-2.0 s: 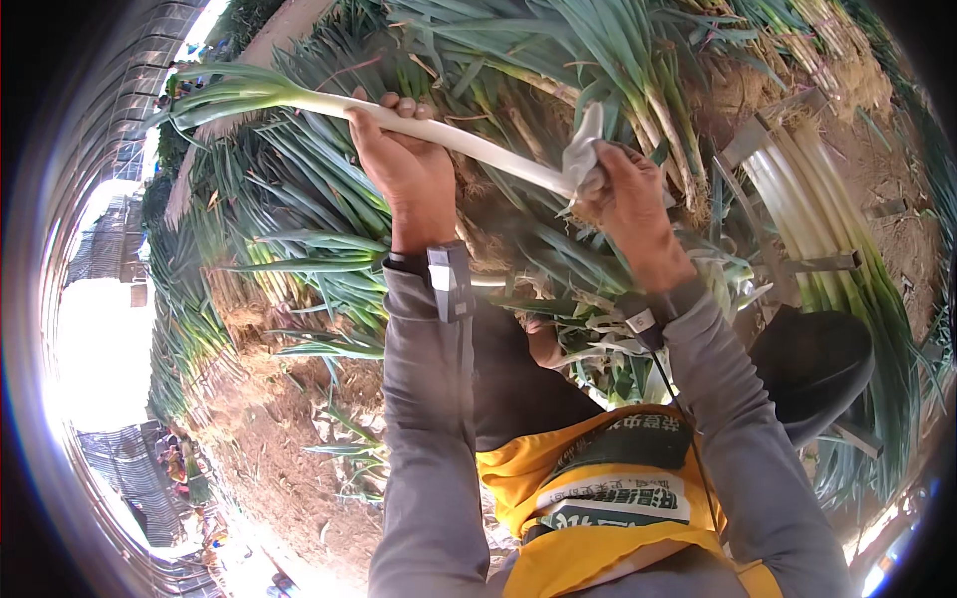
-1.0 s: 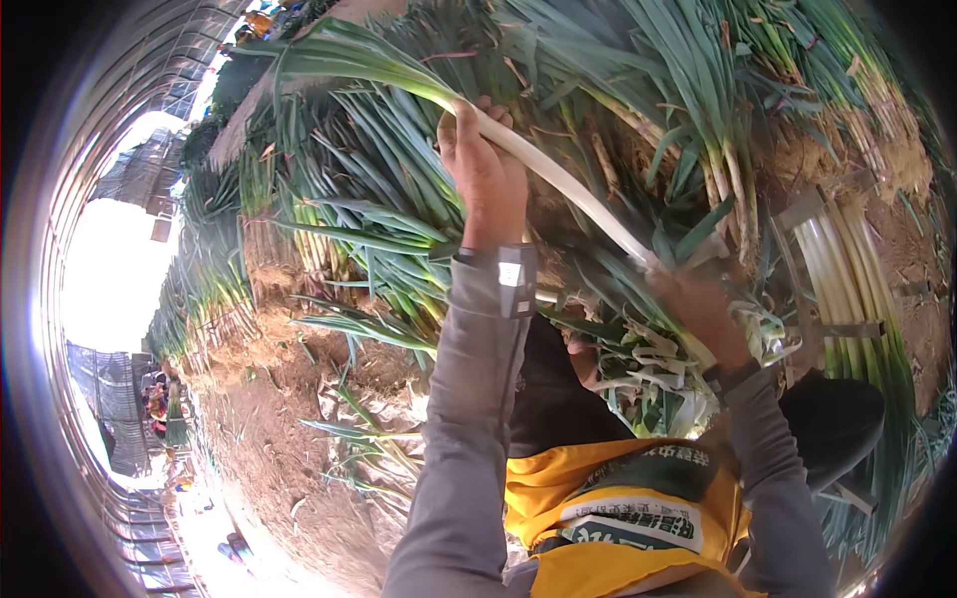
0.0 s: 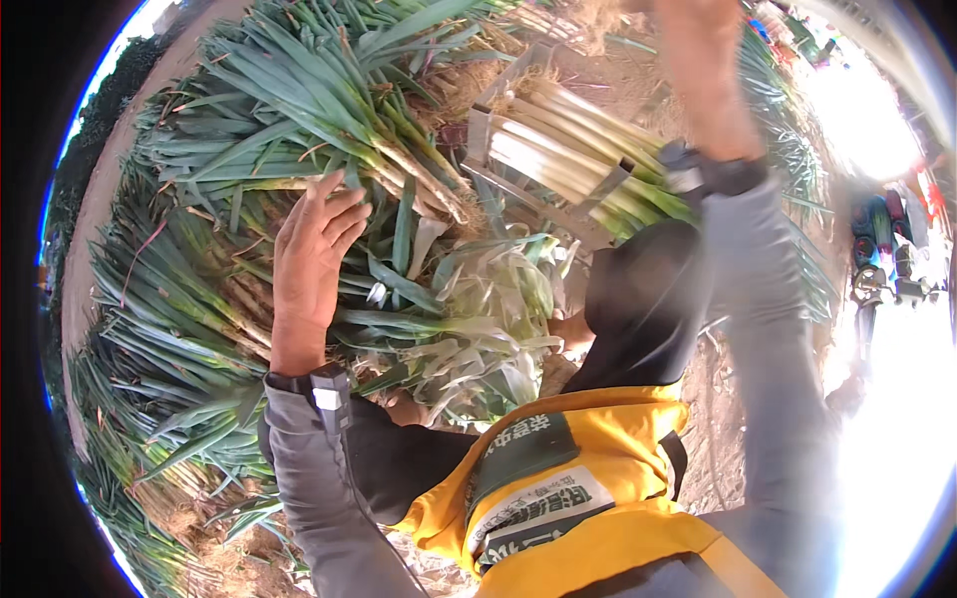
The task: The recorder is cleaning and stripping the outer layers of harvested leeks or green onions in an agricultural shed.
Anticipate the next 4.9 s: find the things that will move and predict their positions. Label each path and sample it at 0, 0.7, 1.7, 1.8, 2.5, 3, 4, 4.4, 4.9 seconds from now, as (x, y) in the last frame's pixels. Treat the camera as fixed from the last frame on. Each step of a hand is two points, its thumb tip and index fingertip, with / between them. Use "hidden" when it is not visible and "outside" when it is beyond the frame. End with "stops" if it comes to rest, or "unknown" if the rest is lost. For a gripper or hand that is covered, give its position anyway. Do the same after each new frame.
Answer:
leek with long white stalk: (447, 182) (625, 162) (635, 190) (613, 186) hidden hidden hidden hidden hidden
thick leek with bushy roots: hidden hidden hidden hidden hidden hidden (267, 240) (282, 262) (319, 234)
left hand: (306, 193)/(340, 176) (378, 219)/(384, 219) (574, 147)/(571, 122) (566, 145)/(563, 123) (451, 340)/(447, 304) (370, 373)/(359, 340) (374, 378)/(368, 337) (379, 328)/(369, 296) (265, 240)/(299, 234)
right hand: outside (635, 171)/(639, 165) (640, 199)/(648, 198) (639, 199)/(639, 197) (566, 97)/(560, 92) (298, 333)/(301, 304) (331, 260)/(333, 224) (354, 260)/(381, 247) (472, 236)/(489, 245)

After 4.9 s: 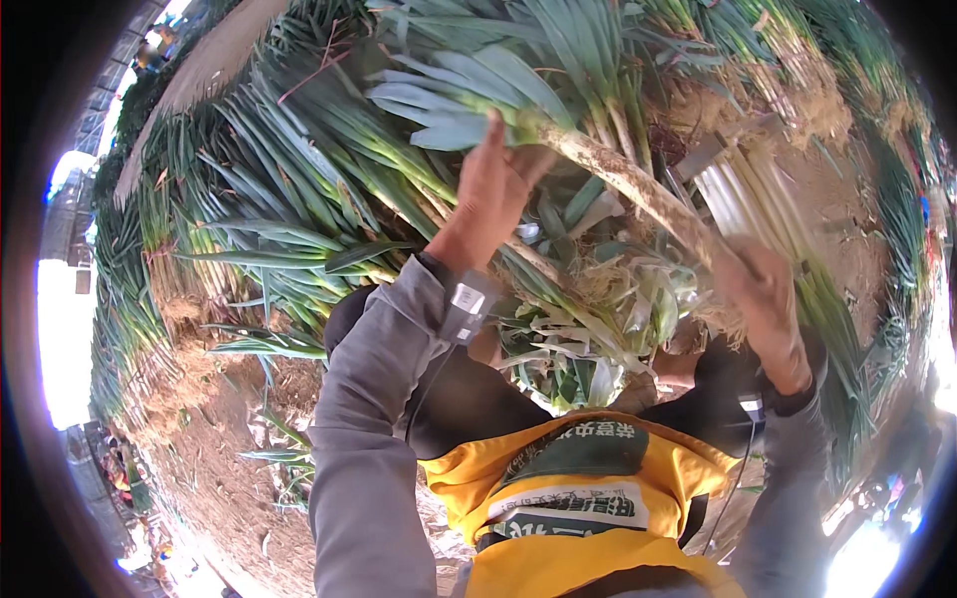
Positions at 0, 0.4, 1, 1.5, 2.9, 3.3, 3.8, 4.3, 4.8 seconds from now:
thick leek with bushy roots: (576, 147) (554, 141) (471, 118) (476, 122) (468, 137) (421, 121) (472, 129) (478, 147) (478, 147)
left hand: (503, 112)/(529, 131) (512, 48)/(517, 35) (435, 43)/(431, 29) (451, 76)/(433, 47) (448, 75)/(434, 63) (395, 77)/(373, 60) (367, 82)/(425, 46) (432, 74)/(477, 73) (464, 82)/(462, 58)
right hand: (724, 250)/(717, 264) (615, 248)/(622, 223) (555, 225)/(547, 219) (519, 180)/(519, 132) (473, 145)/(482, 117) (585, 275)/(591, 251) (458, 141)/(469, 103) (472, 138)/(488, 108) (481, 137)/(498, 117)

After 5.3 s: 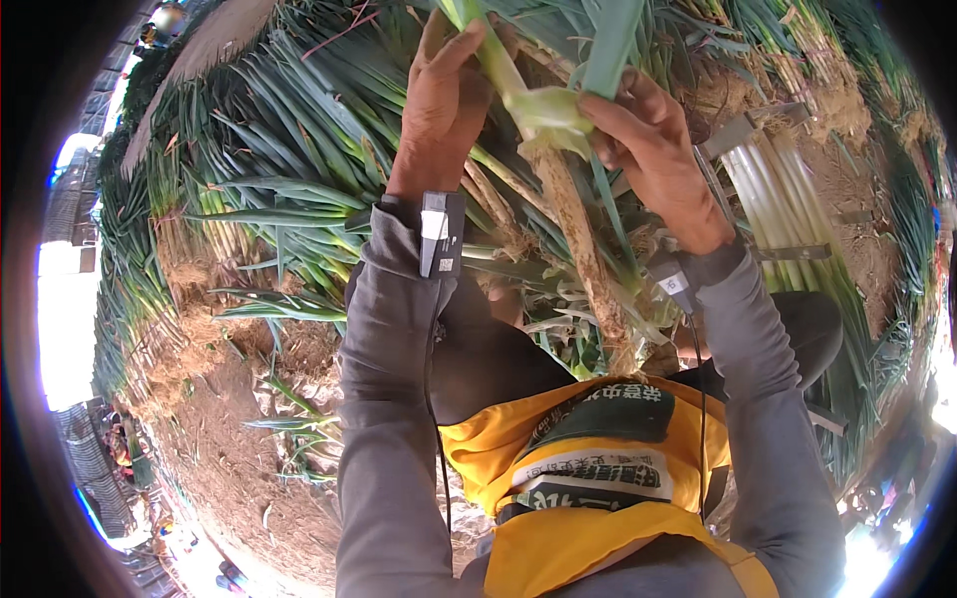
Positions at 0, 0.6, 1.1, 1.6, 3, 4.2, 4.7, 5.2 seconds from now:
thick leek with bushy roots: (504, 72) (407, 81) (399, 93) (378, 101) (466, 69) (399, 99) (421, 99) (431, 104)
left hand: (481, 24)/(480, 1) (368, 13)/outside (337, 34)/(347, 31) (319, 45)/(305, 42) (426, 16)/outside (326, 31)/(327, 19) (363, 57)/(362, 54) (330, 59)/(351, 55)
right hand: (596, 107)/(592, 105) (611, 280)/(613, 267) (548, 238)/(544, 213) (613, 290)/(618, 284) (502, 79)/(507, 57) (597, 313)/(607, 307) (563, 230)/(568, 220) (589, 276)/(596, 267)

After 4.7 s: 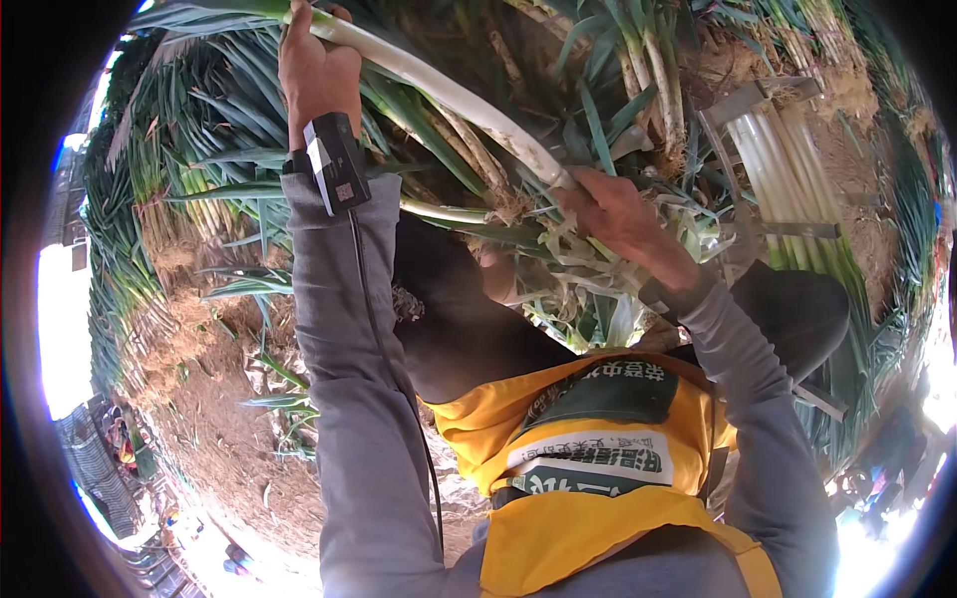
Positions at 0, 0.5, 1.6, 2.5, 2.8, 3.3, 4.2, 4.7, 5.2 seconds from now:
thick leek with bushy roots: (389, 57) (404, 64) (407, 42) (382, 63) (375, 53) (364, 62) (358, 56) (400, 10) (382, 22)
left hand: (324, 19)/(325, 16) (292, 26)/(314, 19) outside (283, 9)/(306, 3) (239, 28)/(281, 10) (226, 39)/(275, 18) (237, 43)/(274, 17) (268, 24)/(306, 2) (280, 41)/(312, 21)
right hand: (553, 196)/(559, 184) (584, 247)/(591, 237) (506, 151)/(519, 143) (550, 182)/(558, 174) (597, 258)/(599, 243) (541, 173)/(545, 169) (532, 256)/(528, 223) (642, 111)/(618, 105) (656, 114)/(650, 110)

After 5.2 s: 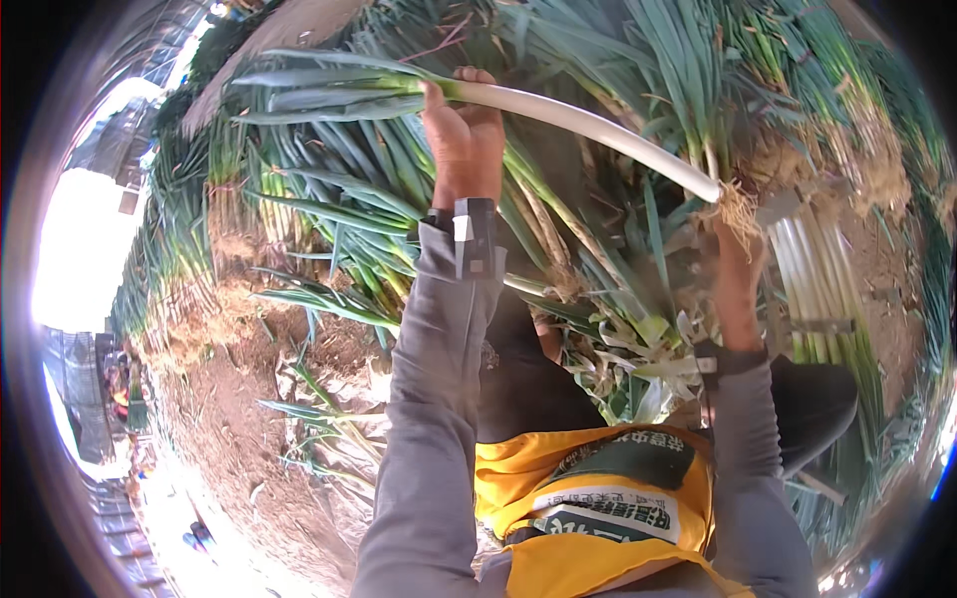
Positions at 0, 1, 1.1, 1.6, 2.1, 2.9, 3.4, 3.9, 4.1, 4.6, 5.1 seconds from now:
thick leek with bushy roots: (501, 97) (451, 141) (476, 118) (623, 118) (859, 162) (832, 340) (811, 325) hidden hidden hidden hidden
slender yellow-green leek: (531, 182) (531, 182) (531, 182) (531, 182) (531, 182) (531, 182) (531, 182) (531, 182) (531, 182) (530, 189) (619, 151)
left hand: (412, 87)/(443, 78) (364, 123)/(391, 119) (382, 120)/(416, 103) (564, 89)/(580, 86) (677, 153)/(679, 150) (749, 258)/(748, 257) (798, 245)/(783, 242) (674, 112)/(676, 115) (544, 69)/(556, 73) (458, 93)/(471, 92) (516, 90)/(517, 101)
right hand: (710, 217)/(706, 213) (738, 386)/(710, 382) (760, 326)/(723, 324) (681, 188)/(660, 178) (934, 194)/(923, 194) (828, 360)/(835, 350) (805, 343)/(815, 337) (890, 297)/(889, 287) (817, 209)/(810, 201) (567, 249)/(578, 233) (648, 228)/(646, 212)

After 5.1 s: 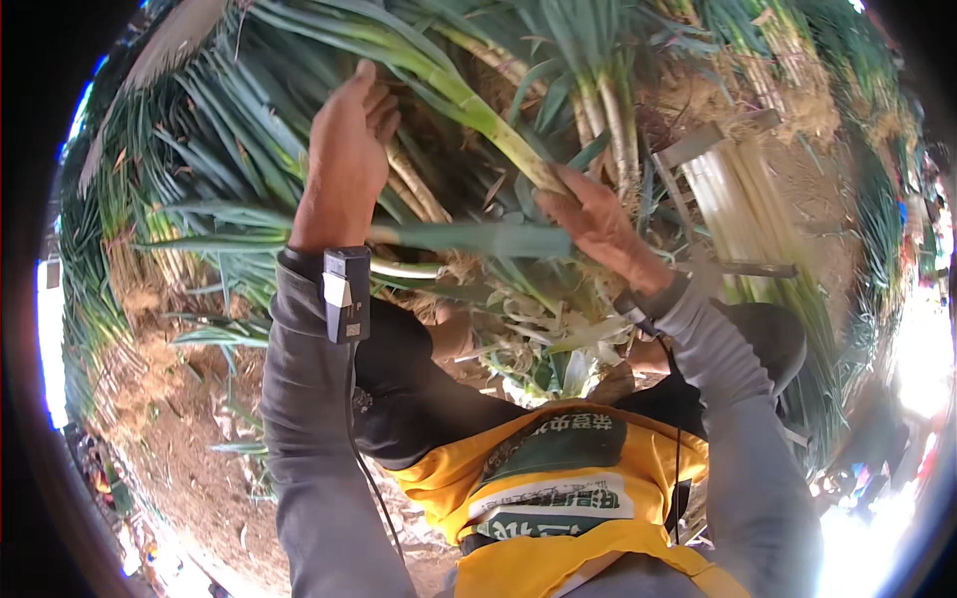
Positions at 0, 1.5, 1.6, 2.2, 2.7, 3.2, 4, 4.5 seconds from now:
leek with dirty brown skin: hidden (410, 111) (414, 92) (494, 98) (452, 90) (458, 96) (412, 109) (473, 129)
left hand: (362, 63)/(373, 74) (258, 97)/(283, 83) (286, 85)/(306, 78) (416, 36)/(439, 32) (341, 29)/(377, 16) (365, 21)/(374, 5) (350, 26)/(356, 3) (420, 45)/(424, 22)
right hand: (543, 197)/(541, 177) (456, 176)/(470, 178) (474, 160)/(483, 165) (584, 218)/(573, 208) (576, 209)/(574, 219) (625, 267)/(631, 266) (541, 171)/(545, 184) (455, 137)/(465, 86)

